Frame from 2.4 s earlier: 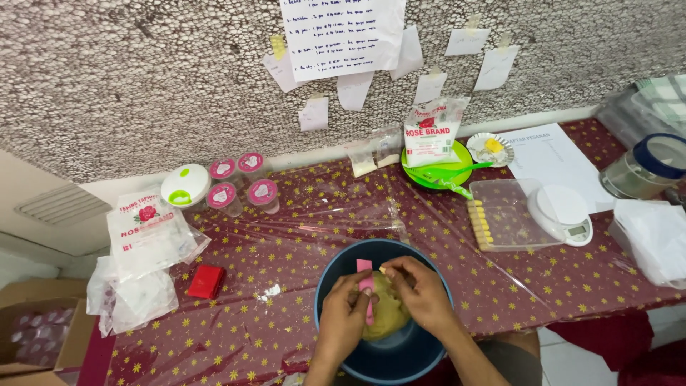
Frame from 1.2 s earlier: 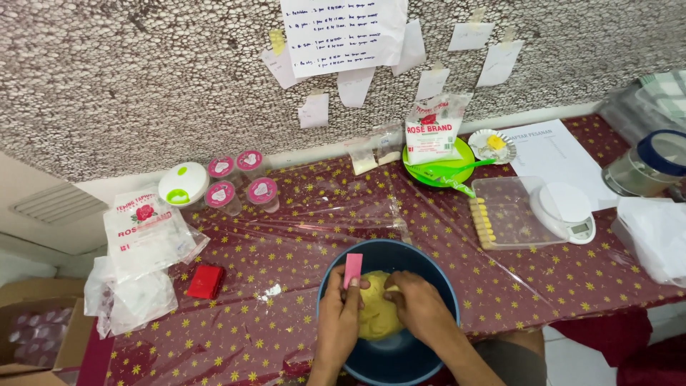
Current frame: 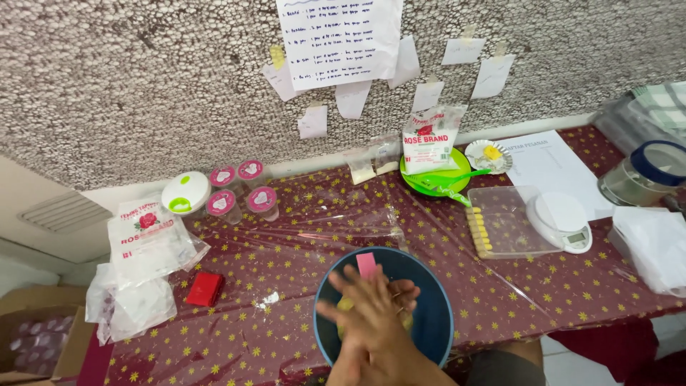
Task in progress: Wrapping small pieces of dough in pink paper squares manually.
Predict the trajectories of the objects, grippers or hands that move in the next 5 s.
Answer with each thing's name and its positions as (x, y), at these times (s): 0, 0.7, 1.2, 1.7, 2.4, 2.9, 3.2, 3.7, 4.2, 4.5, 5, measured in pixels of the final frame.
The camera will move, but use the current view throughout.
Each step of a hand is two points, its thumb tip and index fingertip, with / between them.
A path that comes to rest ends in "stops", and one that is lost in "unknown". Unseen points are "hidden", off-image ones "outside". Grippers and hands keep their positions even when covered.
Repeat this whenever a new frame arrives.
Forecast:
pink ridged strip: (367, 267) (349, 274) (357, 278) (361, 285) (369, 300) (361, 294) (358, 292) (353, 289) (388, 314) (387, 307) (359, 298)
left hand: (360, 316)/(355, 271) (354, 278)/(365, 258) (349, 277)/(373, 261) (366, 289)/(383, 268) (337, 322)/(342, 274) (356, 296)/(369, 273) (363, 311)/(376, 283) (335, 289)/(367, 269) (331, 289)/(368, 272) (365, 299)/(374, 276) (332, 302)/(360, 282)
right hand: (354, 339)/(329, 292) (365, 373)/(317, 311) outside/(308, 317) outside/(327, 296) outside/(312, 305) (344, 357)/(315, 281) (344, 347)/(316, 278) outside/(300, 326) (351, 364)/(313, 288) (346, 374)/(315, 299) (348, 381)/(312, 312)

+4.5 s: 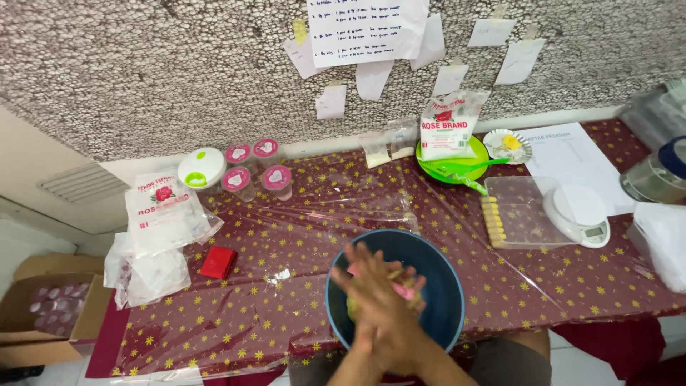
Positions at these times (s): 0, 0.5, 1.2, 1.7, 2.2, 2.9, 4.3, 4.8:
pink ridged strip: (399, 288) (373, 277) (345, 261) (345, 262) (380, 266) (388, 262) (391, 269) (390, 279)
small piece of yellow dough: hidden hidden (367, 281) (391, 259) (387, 272) (384, 273) (385, 275) (389, 278)
left hand: (378, 280)/(386, 258) (346, 280)/(373, 262) (350, 259)/(368, 251) (354, 263)/(353, 249) (373, 284)/(390, 269) (379, 272)/(390, 258) (384, 276)/(392, 275) (383, 276)/(386, 285)
right hand: (364, 343)/(333, 273) (365, 350)/(329, 286) (372, 295)/(366, 272) (390, 271)/(390, 253) (385, 278)/(382, 267) (386, 280)/(378, 263) (384, 284)/(376, 266) (382, 289)/(381, 269)

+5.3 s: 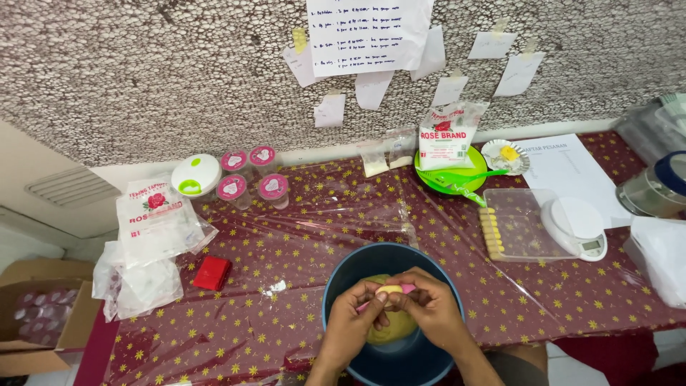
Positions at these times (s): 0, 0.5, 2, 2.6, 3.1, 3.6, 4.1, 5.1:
pink ridged strip: (390, 293) (392, 290) (388, 297) (395, 294) (384, 295) (377, 303) (394, 293) (390, 302)

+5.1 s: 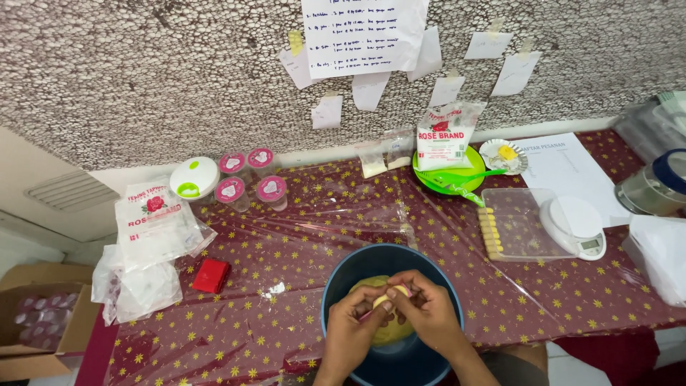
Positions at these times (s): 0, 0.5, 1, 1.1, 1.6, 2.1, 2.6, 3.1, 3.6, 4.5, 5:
pink ridged strip: (388, 302) (389, 290) (390, 288) (388, 293) (390, 292) (392, 290) hidden hidden hidden hidden hidden
left hand: (392, 302)/(393, 293) (382, 294)/(386, 287) (383, 298)/(386, 286) (385, 299)/(388, 287) (386, 300)/(393, 280) (383, 298)/(391, 278) (382, 296)/(386, 278) (376, 293)/(382, 274) (380, 296)/(383, 272) (389, 300)/(391, 297) (384, 298)/(388, 281)
right hand: (389, 291)/(388, 288) (389, 295)/(384, 271) (388, 290)/(385, 280) (390, 290)/(388, 293) (398, 284)/(394, 291) (400, 282)/(390, 283) (395, 283)/(392, 290) (391, 291)/(388, 274) (391, 291)/(385, 276) (388, 289)/(387, 297) (396, 283)/(388, 284)

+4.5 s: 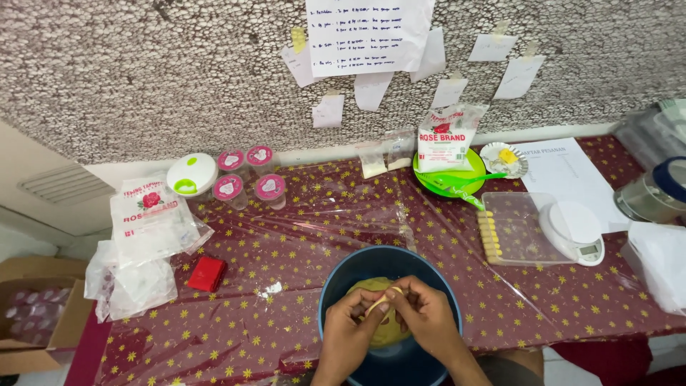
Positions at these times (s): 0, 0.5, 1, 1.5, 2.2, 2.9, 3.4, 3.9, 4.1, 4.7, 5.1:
pink ridged strip: hidden hidden hidden hidden hidden hidden hidden (388, 298) (388, 298) (370, 290) (378, 295)
small piece of yellow dough: (383, 301) (387, 298) (392, 297) (391, 297) (389, 299) (390, 300) (387, 298) (388, 298) (389, 298) (372, 287) (381, 292)
left hand: (388, 304)/(390, 301) (383, 303)/(387, 285) (383, 302)/(391, 289) (380, 301)/(390, 284) (386, 301)/(390, 294) (386, 304)/(393, 292) (383, 301)/(390, 291) (381, 300)/(388, 290) (381, 300)/(387, 290) (373, 295)/(372, 273) (385, 302)/(385, 279)
right hand: (388, 293)/(387, 302) (395, 288)/(387, 288) (397, 285)/(394, 291) (399, 283)/(397, 288) (393, 288)/(393, 297) (393, 286)/(393, 296) (391, 289)/(391, 296) (398, 282)/(394, 292) (399, 282)/(399, 294) (385, 304)/(376, 301) (396, 284)/(396, 298)

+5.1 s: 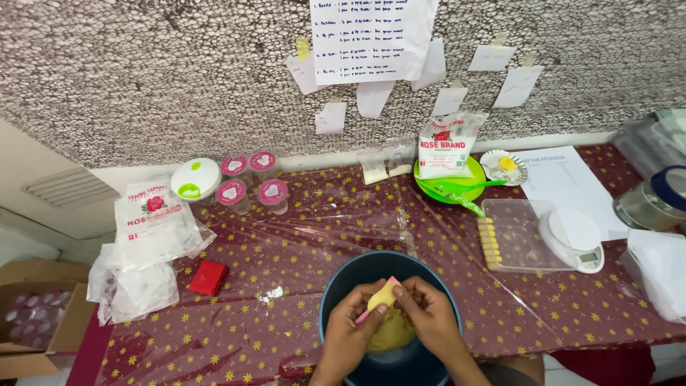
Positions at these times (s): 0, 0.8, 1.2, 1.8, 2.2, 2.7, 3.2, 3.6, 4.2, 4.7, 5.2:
left hand: (385, 306)/(385, 284) (374, 296)/(384, 294) (379, 303)/(385, 291) (379, 298)/(387, 290) (387, 307)/(391, 286) (388, 312)/(390, 289) (386, 308)/(384, 279) (382, 306)/(383, 277) (384, 308)/(384, 278) (384, 308)/(383, 278) (380, 301)/(387, 288)
right hand: (396, 289)/(397, 303) (387, 301)/(394, 312) (384, 303)/(388, 309) (386, 299)/(389, 312) (391, 294)/(396, 313) (395, 291)/(401, 316) (416, 281)/(394, 289) (408, 288)/(392, 283) (402, 292)/(393, 282) (399, 292)/(395, 277) (392, 297)/(390, 276)

